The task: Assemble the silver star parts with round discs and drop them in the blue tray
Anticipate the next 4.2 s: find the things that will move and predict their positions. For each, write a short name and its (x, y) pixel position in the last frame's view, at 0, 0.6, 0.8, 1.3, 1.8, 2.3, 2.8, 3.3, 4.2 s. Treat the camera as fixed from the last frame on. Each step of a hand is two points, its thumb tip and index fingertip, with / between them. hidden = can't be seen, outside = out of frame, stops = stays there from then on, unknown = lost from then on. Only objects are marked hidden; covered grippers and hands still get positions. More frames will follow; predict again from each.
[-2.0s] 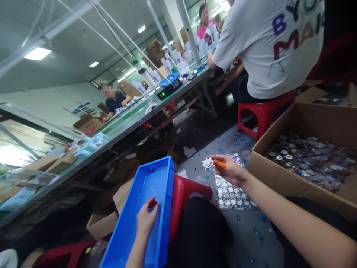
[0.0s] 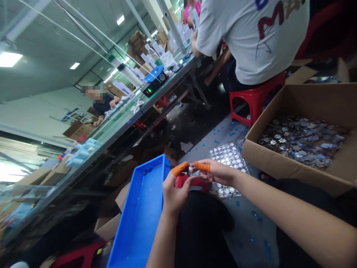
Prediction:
silver star part: (191, 169) (191, 173) (192, 174) (193, 172) (193, 176) (195, 176) (196, 175) (197, 174) (205, 143)
left hand: (193, 177)/(185, 164) (189, 183)/(187, 171) (191, 182)/(187, 172) (193, 181)/(189, 171) (190, 185)/(187, 176) (192, 180)/(193, 180) (194, 181)/(194, 181) (196, 180)/(196, 180) (192, 156)/(187, 144)
right hand: (192, 167)/(190, 171) (193, 179)/(188, 171) (195, 182)/(188, 174) (196, 177)/(190, 170) (195, 184)/(187, 172) (195, 183)/(188, 177) (196, 183)/(191, 182) (195, 181)/(190, 179) (211, 142)/(206, 147)

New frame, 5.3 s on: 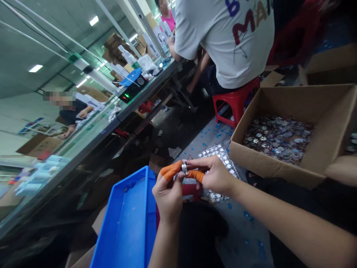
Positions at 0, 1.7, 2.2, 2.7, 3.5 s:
silver star part: (185, 167) (227, 178) hidden hidden hidden
right hand: (186, 176)/(181, 164) (227, 180)/(230, 177) (222, 180)/(222, 179) (232, 138)/(236, 134) (237, 150)/(234, 146)

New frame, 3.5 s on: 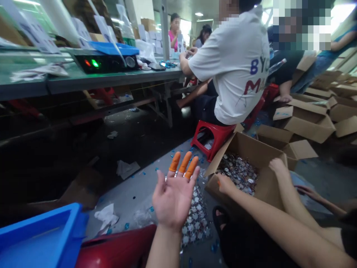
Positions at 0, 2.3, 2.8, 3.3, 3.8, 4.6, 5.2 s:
silver star part with wires: hidden hidden hidden (202, 267) outside outside outside
left hand: (160, 168)/(180, 155) (227, 245)/(226, 230) (218, 192)/(213, 183) (205, 261)/(198, 254) unknown

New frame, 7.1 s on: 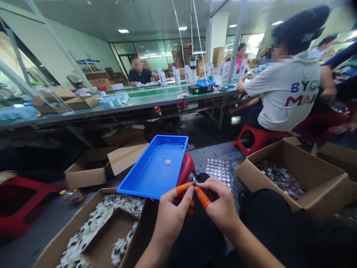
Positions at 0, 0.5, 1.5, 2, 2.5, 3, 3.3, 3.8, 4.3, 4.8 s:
round metal disc: (194, 181) (199, 181) (203, 183) (202, 183) (200, 182) (203, 181) (202, 183) stops
right hand: (197, 192)/(195, 189) (202, 195)/(195, 191) (205, 193)/(197, 192) (204, 193)/(197, 191) (199, 193)/(197, 189) (204, 192)/(199, 186) (203, 195)/(198, 189) (204, 193)/(199, 188) (200, 192)/(198, 189) (203, 191)/(203, 192)

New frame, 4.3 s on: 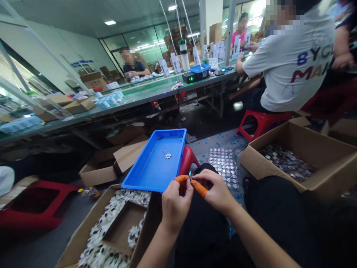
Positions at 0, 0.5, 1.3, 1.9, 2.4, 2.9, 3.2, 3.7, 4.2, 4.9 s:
round metal disc: (191, 177) (193, 177) (193, 174) (191, 178) (193, 178) (192, 178) (191, 180) (192, 185) (193, 188) (187, 191)
blue protective film: hidden hidden hidden hidden hidden hidden hidden (191, 184) (186, 186) (182, 189)
left hand: (189, 182)/(188, 179) (189, 182)/(188, 179) (193, 185)/(191, 179) (190, 184)/(188, 183) (189, 184)/(189, 178) (191, 188)/(190, 184) (189, 187)/(187, 185) (186, 186)/(185, 184) (179, 186)/(178, 181) (179, 192)/(178, 190)
right hand: (193, 184)/(191, 181) (196, 183)/(197, 183) (193, 182)/(194, 181) (190, 184)/(193, 182) (198, 180)/(198, 180) (194, 178)/(194, 182) (193, 180)/(193, 186) (193, 183)/(194, 190) (193, 187)/(196, 192) (188, 192)/(192, 195)

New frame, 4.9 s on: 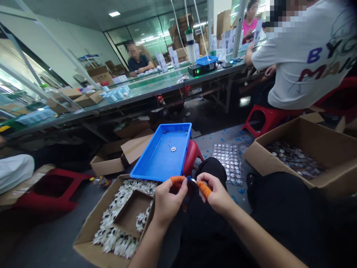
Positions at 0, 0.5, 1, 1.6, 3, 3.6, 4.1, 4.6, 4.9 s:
silver star part with wires: (173, 149) (173, 149) (173, 149) (173, 149) (174, 149) (173, 149) (181, 158) (187, 182) (187, 190)
round metal disc: (194, 181) (224, 196) (196, 169) (185, 169) (233, 143) (232, 145) hidden hidden hidden
blue protective film: (189, 179) (157, 236) hidden hidden hidden hidden hidden hidden hidden
left hand: (186, 181)/(185, 179) (161, 226)/(161, 229) (141, 236)/(143, 226) (183, 176)/(181, 163) (174, 148)/(177, 143) (173, 151)/(178, 144) (178, 160)/(179, 142) (180, 191)/(183, 173) (180, 200)/(177, 180)
right hand: (195, 181)/(198, 185) (235, 198)/(226, 198) (201, 173)/(202, 173) (188, 168)/(187, 174) (234, 144)/(234, 144) (232, 146)/(232, 146) (199, 162)/(196, 154) (185, 191)/(183, 173) (185, 197)/(183, 183)

